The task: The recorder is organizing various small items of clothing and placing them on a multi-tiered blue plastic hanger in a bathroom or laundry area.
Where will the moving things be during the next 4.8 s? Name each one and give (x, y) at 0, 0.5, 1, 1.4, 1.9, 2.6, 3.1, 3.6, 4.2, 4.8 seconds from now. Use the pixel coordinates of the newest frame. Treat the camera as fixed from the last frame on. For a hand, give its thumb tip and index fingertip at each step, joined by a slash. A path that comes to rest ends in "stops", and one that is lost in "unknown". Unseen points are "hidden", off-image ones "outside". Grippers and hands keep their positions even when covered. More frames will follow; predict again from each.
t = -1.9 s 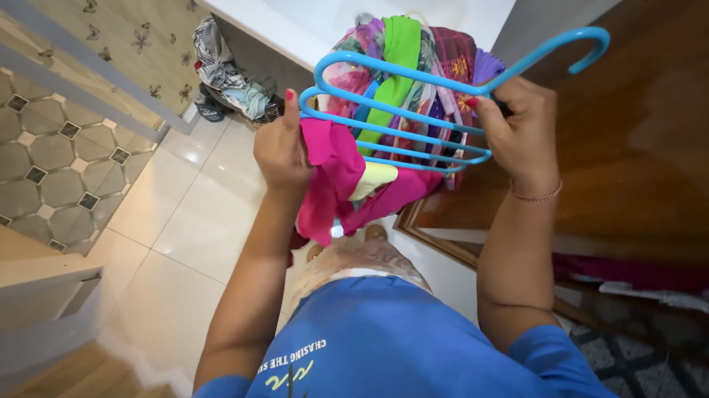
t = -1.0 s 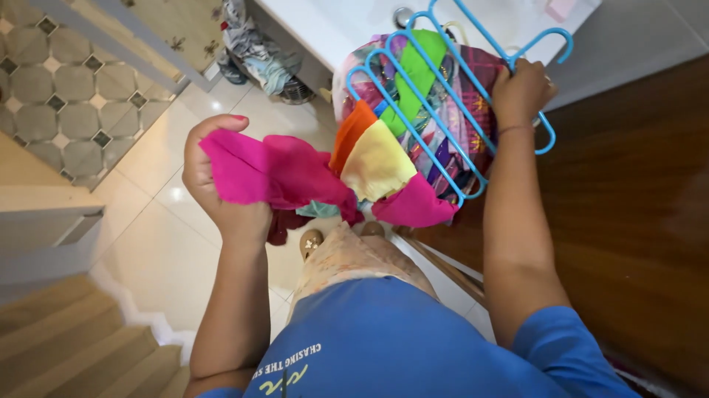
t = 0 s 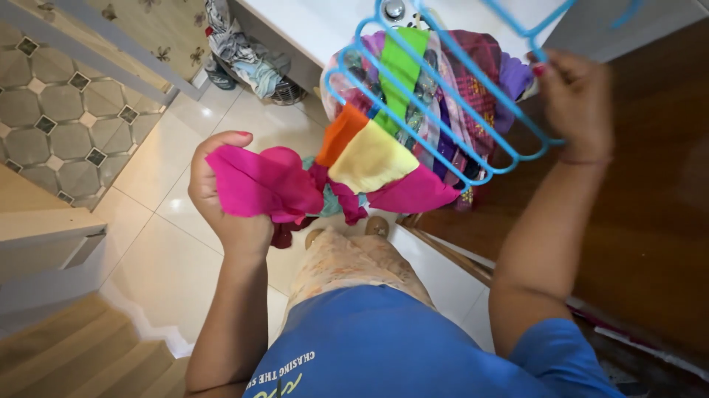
blue multi-tier plastic hanger: (438, 88) (456, 75) (468, 89) stops
magenta cloth sash: (268, 182) (301, 175) (298, 170) (162, 186) (314, 197) (332, 180) (325, 206) (309, 205) (321, 185) (348, 157)
left hand: (247, 154)/(244, 144) (284, 153)/(282, 139) (282, 142)/(279, 134) (38, 166)/(23, 136) (279, 204)/(288, 211) (320, 209)/(300, 195) (296, 207)/(322, 198) (287, 197)/(309, 163) (311, 186)/(303, 110) (326, 198)/(329, 166)
right hand: (540, 66)/(533, 58) (529, 71)/(529, 61) (378, 154)/(373, 129) (325, 210)/(317, 205) (335, 168)/(317, 166) (368, 172)/(350, 147) (361, 152)/(350, 141) (334, 203)/(320, 187) (338, 213)/(323, 190) (381, 152)/(367, 123)

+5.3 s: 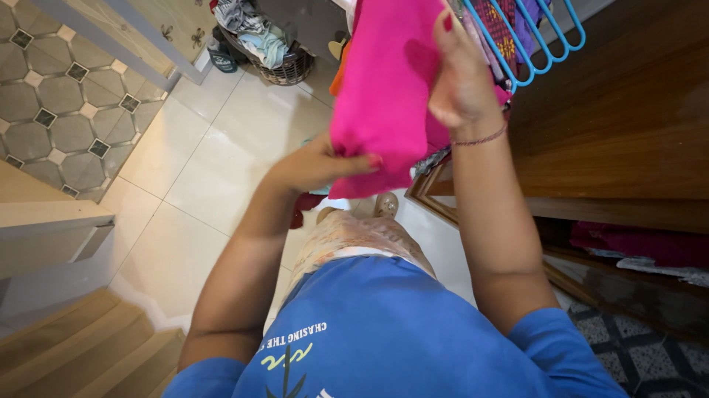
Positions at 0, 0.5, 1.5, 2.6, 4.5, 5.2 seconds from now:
magenta cloth sash: (385, 94) (335, 76) (344, 92) (438, 81) (407, 117) (330, 128)
left hand: (371, 167)/(381, 154) (352, 92)/(358, 64) (255, 21)/(286, 17) (383, 98)/(384, 42) (371, 230)/(381, 223) (282, 93)/(333, 86)
right hand: (445, 24)/(409, 7) (418, 60)/(369, 57) (382, 163)/(373, 159) (474, 72)/(460, 68) (450, 27)/(435, 39) (359, 187)/(350, 179)

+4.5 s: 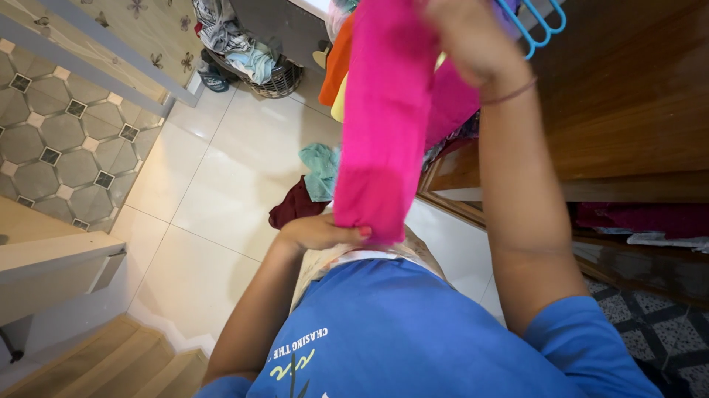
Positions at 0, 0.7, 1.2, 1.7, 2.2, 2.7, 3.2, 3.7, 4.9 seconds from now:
blue multi-tier plastic hanger: (532, 17) (532, 17) (532, 17) (532, 17) (532, 17) (532, 17) (532, 17) (532, 17) outside
magenta cloth sash: (385, 122) (309, 143) (339, 149) (356, 151) (372, 139) (389, 136) (385, 148) (425, 109) (412, 126)
left hand: (365, 236)/(377, 228) (253, 118)/(303, 103) (284, 147)/(341, 137) (340, 151)/(349, 140) (345, 130)/(347, 122) (376, 136)/(379, 128) (390, 169)/(387, 131) (397, 130)/(405, 124) (394, 127)/(404, 119)
right hand: (413, 29)/(402, 42) (348, 195)/(339, 189) (371, 130)/(354, 125) (382, 146)/(371, 140) (398, 133)/(391, 120) (397, 151)/(412, 124) (405, 134)/(403, 131) (467, 67)/(466, 60) outside

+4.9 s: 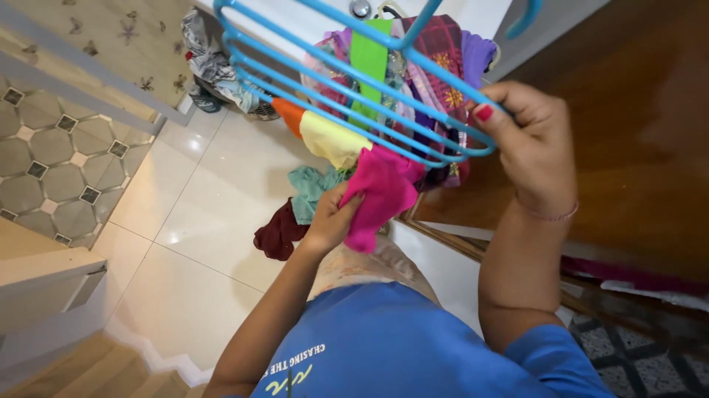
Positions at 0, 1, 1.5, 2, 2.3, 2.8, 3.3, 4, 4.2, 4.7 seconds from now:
blue multi-tier plastic hanger: (360, 75) (259, 184) (300, 186) (326, 204) (319, 219) (336, 204) (342, 209) (354, 208) (357, 212) (329, 211)
magenta cloth sash: (380, 193) (332, 229) (326, 243) (332, 250) (340, 238) (327, 250) (332, 256) stops
left hand: (362, 194)/(372, 186) (313, 198)/(322, 190) (318, 212)/(327, 208) (337, 240)/(335, 230) (338, 242)/(336, 230) (338, 244)/(328, 232) (344, 252)/(337, 223) (315, 229)/(318, 213) (324, 227)/(323, 234) (315, 223)/(322, 232)
right hand: (480, 104)/(471, 105) (357, 268)/(341, 251) (345, 232)/(342, 221) (346, 230)/(348, 221) (359, 219)/(361, 216) (345, 251)/(344, 252) (361, 232)/(349, 230) (345, 236)/(340, 236) (350, 239)/(344, 236) (368, 244)/(359, 237)

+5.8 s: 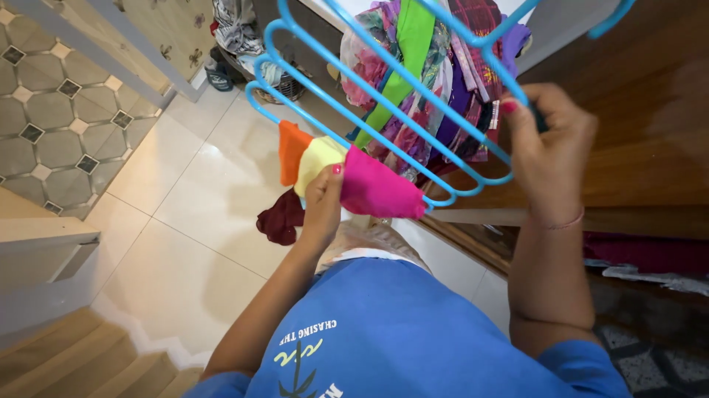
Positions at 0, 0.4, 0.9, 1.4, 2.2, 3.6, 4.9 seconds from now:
blue multi-tier plastic hanger: (404, 94) (426, 81) (436, 67) (445, 67) (494, 57) (411, 80) (388, 90)
magenta cloth sash: (377, 188) (392, 184) (383, 174) (394, 140) (409, 167) (406, 173) (385, 171)
left hand: (339, 171)/(354, 178) (350, 195)/(366, 195) (322, 191)/(325, 195) (354, 139)/(353, 141) (354, 199)/(362, 189) (408, 160)/(412, 148) (369, 174)/(353, 149)
right hand: (513, 105)/(509, 108) (568, 65)/(568, 72) (578, 66)/(572, 69) (565, 93)/(561, 101) (626, 50)/(617, 54) (503, 100)/(501, 102) (485, 122)/(483, 121)

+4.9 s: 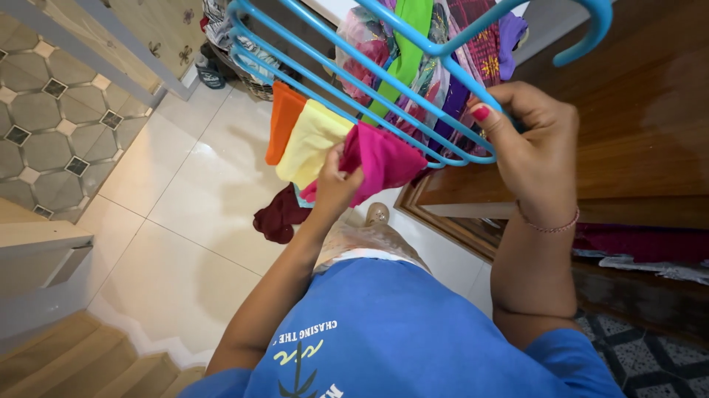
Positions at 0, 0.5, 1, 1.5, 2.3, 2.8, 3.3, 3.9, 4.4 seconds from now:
blue multi-tier plastic hanger: (377, 75) (390, 74) (419, 82) (432, 74) (359, 78) (305, 69) (282, 77) (263, 76) (295, 81)
magenta cloth sash: (379, 163) (386, 165) (401, 204) (391, 188) (342, 130) (316, 172) (295, 163) (292, 162) (288, 155)
left hand: (363, 166)/(346, 141) (366, 174)/(364, 174) (382, 219)/(389, 224) (346, 194)/(352, 209) (367, 182)/(351, 141) (277, 135)/(288, 143) (195, 135)/(225, 149) (192, 134)/(222, 149) (224, 154)/(248, 163)
right hand: (475, 105)/(473, 105) (492, 96)/(490, 97) (546, 78)/(540, 79) (563, 75)/(561, 80) (403, 114)/(385, 94) (308, 108)/(294, 74) (299, 168)/(301, 177) (307, 176)/(312, 180) (287, 181)/(280, 169)

